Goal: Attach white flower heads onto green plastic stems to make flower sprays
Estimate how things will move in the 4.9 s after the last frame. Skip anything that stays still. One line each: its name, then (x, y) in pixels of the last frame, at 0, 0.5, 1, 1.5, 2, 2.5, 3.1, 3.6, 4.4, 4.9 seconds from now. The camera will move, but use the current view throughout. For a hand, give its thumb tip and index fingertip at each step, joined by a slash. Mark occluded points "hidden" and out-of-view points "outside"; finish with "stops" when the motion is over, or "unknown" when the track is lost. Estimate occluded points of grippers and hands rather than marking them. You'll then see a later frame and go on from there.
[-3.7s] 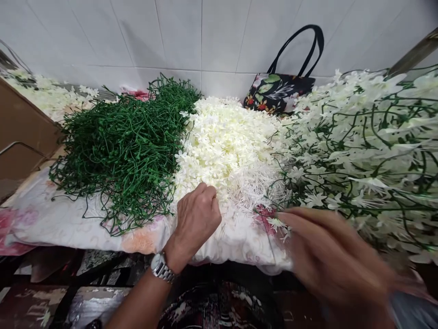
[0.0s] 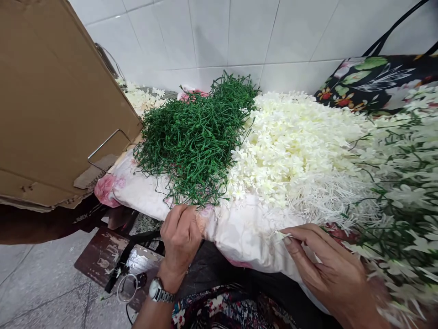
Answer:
white flower head: (279, 237) (277, 234) (287, 227) (279, 227) (281, 229) (279, 228) (239, 205) (245, 221) (288, 244) (293, 248)
green plastic stem: hidden (221, 228) (225, 224) (238, 218) (242, 216) (248, 209) (251, 201) (237, 222) (275, 233) (272, 248)
thin white stamen: (287, 237) (286, 232) (293, 225) (287, 225) (289, 227) (287, 226) hidden hidden hidden (303, 244)
left hand: (190, 214)/(201, 209) (258, 233)/(266, 239) (270, 230)/(282, 220) (229, 212)/(229, 196) (226, 202)/(237, 208) (235, 199)/(252, 201) (241, 201)/(248, 192) (214, 218)/(227, 216) (264, 240)/(283, 237) (258, 240)/(271, 249)
right hand: (291, 236)/(284, 238) (288, 234)/(283, 233) (296, 228)/(291, 229) (292, 228)/(286, 229) (291, 229)/(288, 231) (291, 228)/(284, 228) (246, 217)/(237, 223) (257, 223)/(249, 228) (296, 244)/(289, 243) (297, 244)/(291, 246)

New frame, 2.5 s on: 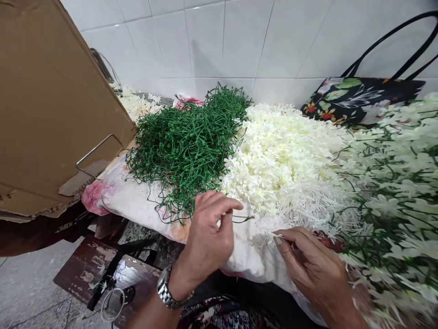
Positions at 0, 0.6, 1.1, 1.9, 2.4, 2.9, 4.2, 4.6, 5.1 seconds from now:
white flower head: (270, 239) (231, 215) (237, 231) (277, 255) (282, 259) (284, 264) (277, 270) (276, 269) (273, 269)
green plastic stem: (240, 220) (242, 211) (227, 236) (265, 243) (263, 259) (271, 263) (271, 268) stops
thin white stamen: (277, 236) hidden hidden hidden (291, 255) (299, 262) hidden hidden hidden
left hand: (227, 209)/(243, 212) (233, 212)/(239, 203) (204, 232)/(217, 231) (255, 251)/(273, 248) (249, 251)/(261, 260) (272, 264)/(276, 275) (264, 261)/(274, 280) (262, 262)/(272, 283) (258, 264)/(270, 283)
right hand: (280, 238)/(274, 239) (237, 227)/(228, 234) (248, 233)/(241, 239) (285, 254)/(278, 254) (286, 255)/(280, 257) (289, 259)/(284, 262) (279, 265)/(281, 276) (277, 262)/(282, 276) (273, 263)/(280, 279)

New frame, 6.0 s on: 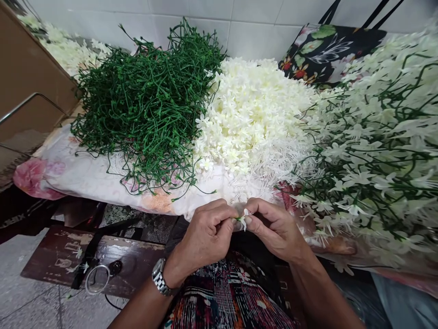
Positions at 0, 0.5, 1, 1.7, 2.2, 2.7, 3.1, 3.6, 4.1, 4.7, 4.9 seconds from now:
white flower head: (244, 219) (243, 219) (240, 217) (243, 221) (241, 221) (242, 213) (242, 215) (239, 214) (207, 193) (220, 216) (208, 219)
left hand: (231, 217)/(241, 230) (231, 215)/(238, 231) (230, 213)/(237, 229) (227, 216)/(237, 231) (229, 214)/(240, 227) (231, 209)/(237, 222) (232, 212)/(237, 226) (230, 211)/(238, 225) (223, 201)/(206, 201) (221, 220)/(226, 216) (214, 225)/(222, 220)
right hand: (244, 215)/(246, 224) (243, 213)/(246, 223) (241, 213)/(245, 223) (246, 217)/(245, 223) (244, 215)/(242, 222) (249, 212)/(247, 208) (249, 215)/(245, 223) (246, 214)/(241, 221) (230, 228)/(226, 215) (242, 217)/(234, 217) (244, 221)/(238, 225)

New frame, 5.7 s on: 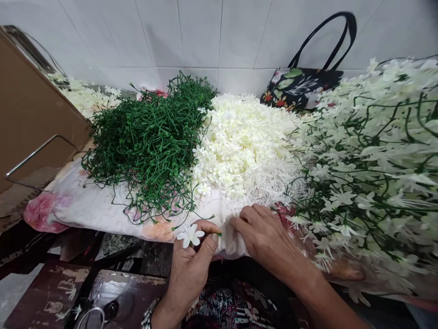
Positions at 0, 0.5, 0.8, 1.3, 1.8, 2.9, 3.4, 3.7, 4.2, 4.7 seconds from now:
white flower head: (190, 235) (218, 188) (213, 187) (201, 186) (206, 208) (200, 222) (220, 248) (222, 241) (223, 235) (223, 231)
green plastic stem: (214, 233) (216, 197) (215, 196) (212, 194) (220, 215) (221, 223) (233, 234) (234, 232) (233, 228) (232, 227)
white flower head: hidden hidden hidden (231, 200) (241, 224) (243, 224) (240, 229) (237, 227) (234, 223) (230, 221)
thin white stamen: hidden (247, 211) (246, 211) (257, 211) (247, 222) (251, 223) (248, 229) (245, 227) (241, 223) hidden
left hand: (217, 233)/(217, 237) (224, 192)/(229, 188) (226, 184)/(228, 187) (238, 198)/(219, 198) (247, 220)/(235, 220) (231, 223)/(234, 228) (229, 236)/(232, 257) (227, 235)/(223, 252) (229, 231)/(221, 246) (227, 232)/(221, 243)
right hand: (246, 223)/(239, 231) (254, 209)/(248, 214) (253, 211)/(248, 216) (264, 210)/(262, 213) (250, 222)/(248, 227) (252, 224)/(251, 231) (253, 231)/(250, 239) (251, 226)/(244, 235) (243, 224)/(241, 232) (238, 223)/(235, 232)

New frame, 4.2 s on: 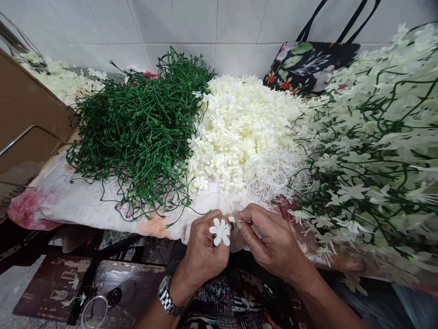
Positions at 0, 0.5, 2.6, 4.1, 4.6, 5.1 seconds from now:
green plastic stem: (187, 207) (187, 207) (195, 216) (205, 241) (208, 242) hidden
left hand: (226, 228)/(218, 245) (224, 229)/(217, 241) (185, 217)/(195, 215) (210, 210)/(209, 212) (209, 208)/(213, 206) (191, 193)/(201, 191)

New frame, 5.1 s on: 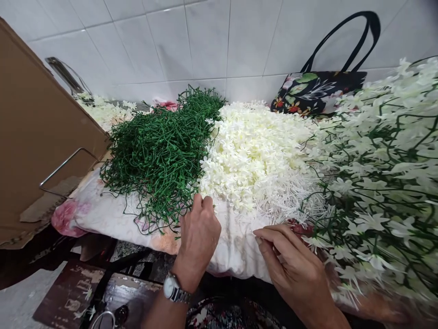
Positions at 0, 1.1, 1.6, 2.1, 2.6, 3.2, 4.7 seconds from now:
green plastic stem: hidden (221, 276) (216, 257) (219, 265) (218, 264) (222, 265) (220, 257)
white flower head: hidden (229, 231) (230, 237) (228, 238) (227, 240) (229, 248) (228, 245)
thin white stamen: (256, 236) (234, 227) (235, 236) (232, 239) (234, 239) (232, 246) (234, 249)
left hand: (203, 211)/(212, 209) (224, 234)/(223, 237) (225, 242)/(229, 249) (225, 241)/(225, 245) (225, 235)/(225, 234) (225, 243)/(230, 248) (223, 244)/(226, 250)
right hand: (265, 238)/(255, 236) (239, 226)/(235, 233) (241, 236)/(236, 240) (239, 242)/(233, 243) (239, 248)/(232, 249) (239, 247)/(230, 251) (238, 253)/(232, 250)

